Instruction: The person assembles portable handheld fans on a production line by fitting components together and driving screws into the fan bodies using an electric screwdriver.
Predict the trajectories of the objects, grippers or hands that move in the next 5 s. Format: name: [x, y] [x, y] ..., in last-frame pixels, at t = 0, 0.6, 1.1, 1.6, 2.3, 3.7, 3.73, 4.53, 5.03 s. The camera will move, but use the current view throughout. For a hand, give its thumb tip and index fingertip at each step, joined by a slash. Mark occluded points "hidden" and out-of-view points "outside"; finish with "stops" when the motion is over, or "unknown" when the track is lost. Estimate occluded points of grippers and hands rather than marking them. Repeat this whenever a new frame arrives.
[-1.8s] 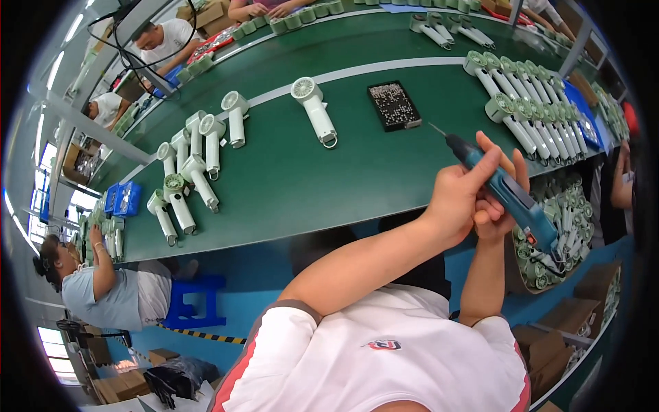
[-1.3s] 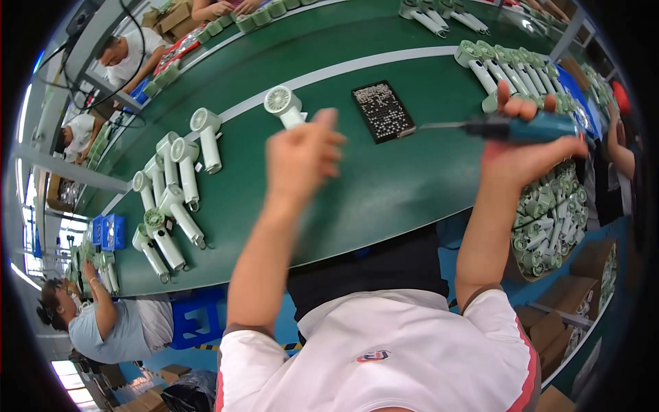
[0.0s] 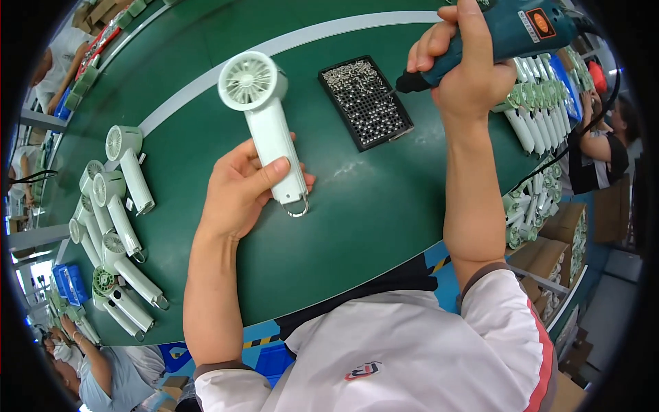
teal electric screwdriver: [489, 39] [449, 30] [447, 29] [445, 27] [396, 28] [458, 103] [456, 111] [438, 126] [437, 127]
left hand: [285, 157]/[290, 140] [291, 152]/[288, 150] [292, 150]/[290, 149] [293, 150]/[291, 148] [297, 147]/[292, 146] [304, 145]/[298, 148] [304, 145]/[298, 148] unknown
right hand: outside/[443, 8] outside/[400, 7] unknown

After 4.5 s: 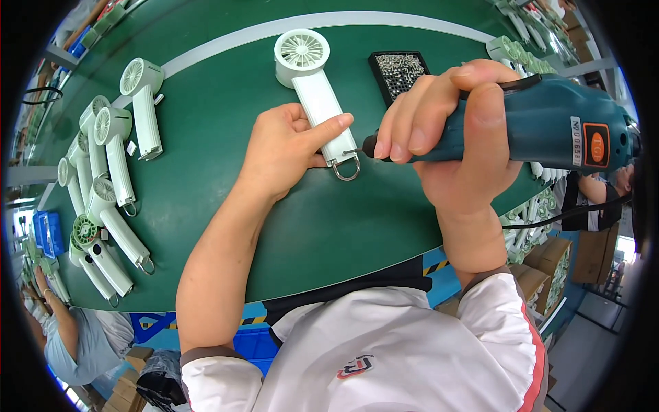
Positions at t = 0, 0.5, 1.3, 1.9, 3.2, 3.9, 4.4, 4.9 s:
teal electric screwdriver: [510, 124] [509, 124] [485, 99] [524, 83] [476, 153] stops
pale green handheld fan: [314, 96] [315, 96] [319, 93] [313, 83] [315, 189] [344, 204] stops
right hand: [491, 96]/[453, 60] [470, 97]/[441, 67] [392, 93]/[385, 99] [515, 50]/[501, 56] [347, 148]/[297, 115] [361, 170]/[317, 141] [378, 152]/[310, 142] [406, 109]/[424, 58]

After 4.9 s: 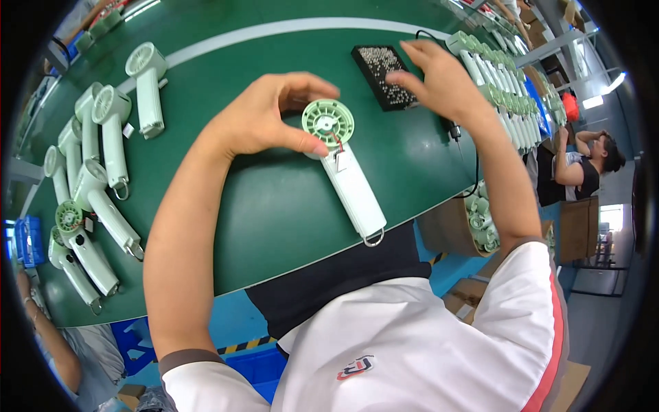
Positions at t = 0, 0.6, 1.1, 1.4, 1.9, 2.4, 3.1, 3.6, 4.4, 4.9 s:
teal electric screwdriver: [451, 124] [451, 124] [438, 85] [495, 39] [458, 23] [427, 28] [426, 20] [447, 17] [446, 23] [400, 30]
pale green handheld fan: [345, 170] [332, 176] [340, 174] [328, 171] [342, 176] [342, 173] [344, 174] [344, 175] [345, 175] [346, 181]
left hand: [320, 154]/[334, 96] [308, 166]/[323, 115] [316, 164]/[330, 113] [308, 161]/[321, 109] [325, 168]/[331, 114] [321, 170]/[328, 112] [324, 165]/[332, 110] [318, 166]/[327, 110] [318, 166]/[329, 114] [318, 159]/[316, 127]
right hand: [386, 88]/[395, 47] [377, 80]/[408, 73] [426, 83]/[439, 95] [493, 21]/[468, 14] outside/[416, 6] outside/[398, 6] outside/[385, 17] outside [412, 0]/[361, 9] [324, 49]/[311, 61]

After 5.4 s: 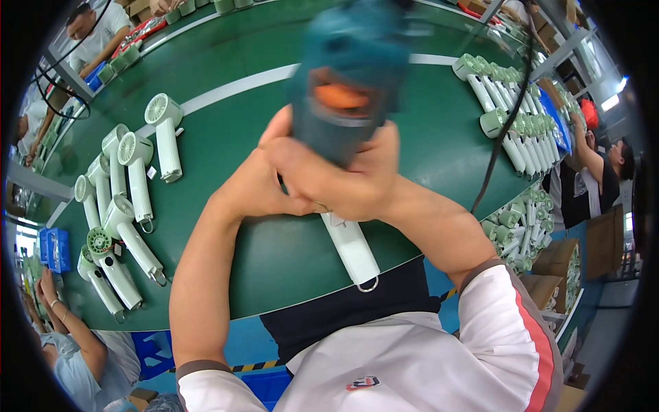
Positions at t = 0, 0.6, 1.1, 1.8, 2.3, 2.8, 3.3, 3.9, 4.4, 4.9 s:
teal electric screwdriver: [345, 93] [406, 54] [397, 55] [397, 54] [388, 51] [428, 58] [390, 69] [336, 72] [394, 57] [389, 59]
right hand: [297, 130]/[287, 134] [381, 33]/[371, 44] [373, 37]/[362, 49] [370, 39]/[362, 48] [358, 39]/[353, 48] [408, 16]/[378, 29] [341, 41]/[330, 55] [282, 93]/[287, 97] [373, 29]/[362, 45] [362, 33]/[354, 52]

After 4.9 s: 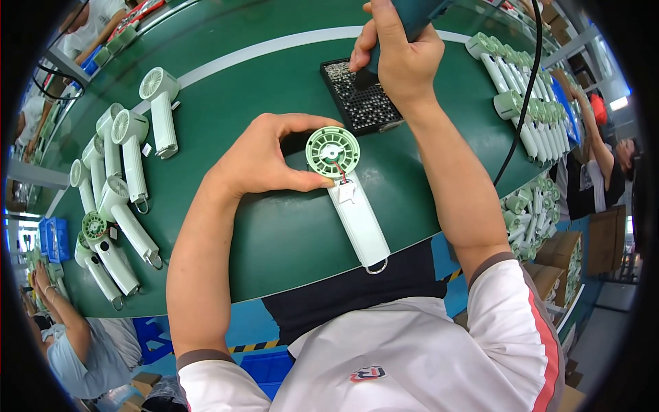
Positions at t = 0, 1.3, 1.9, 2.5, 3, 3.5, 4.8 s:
teal electric screwdriver: [402, 26] [459, 44] [434, 48] [338, 44] [353, 54] [428, 77] [445, 98]
pale green handheld fan: [348, 195] [347, 194] [349, 193] [347, 199] [347, 195] [348, 168] [399, 99]
left hand: [324, 186]/[336, 131] [326, 187]/[339, 131] [328, 182]/[342, 131] [319, 186]/[326, 143] [319, 179]/[334, 138] [313, 150]/[317, 113] [321, 153]/[291, 63]
right hand: outside/[363, 18] outside [381, 15]/[366, 32] [304, 82]/[326, 99] [322, 70]/[323, 79] [426, 94]/[438, 93] [425, 133]/[452, 105]

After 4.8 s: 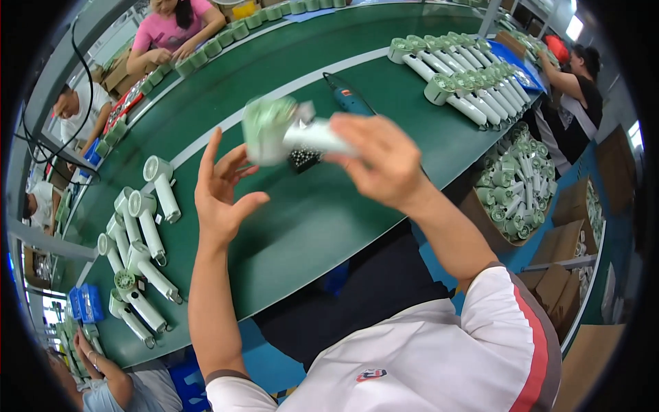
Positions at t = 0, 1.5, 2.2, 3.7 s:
teal electric screwdriver: [353, 103] [353, 103] [353, 103] [387, 102]
pale green handheld fan: [299, 134] [397, 69] stops
pale green handheld fan: [163, 187] [170, 158] [192, 170] [237, 164]
left hand: [270, 190]/[235, 134] [181, 160]/[179, 173] [216, 164]/[204, 169] [267, 173]/[258, 186]
right hand: [343, 148]/[345, 119] [233, 158]/[234, 156] [232, 183]/[236, 198] [379, 91]/[386, 108]

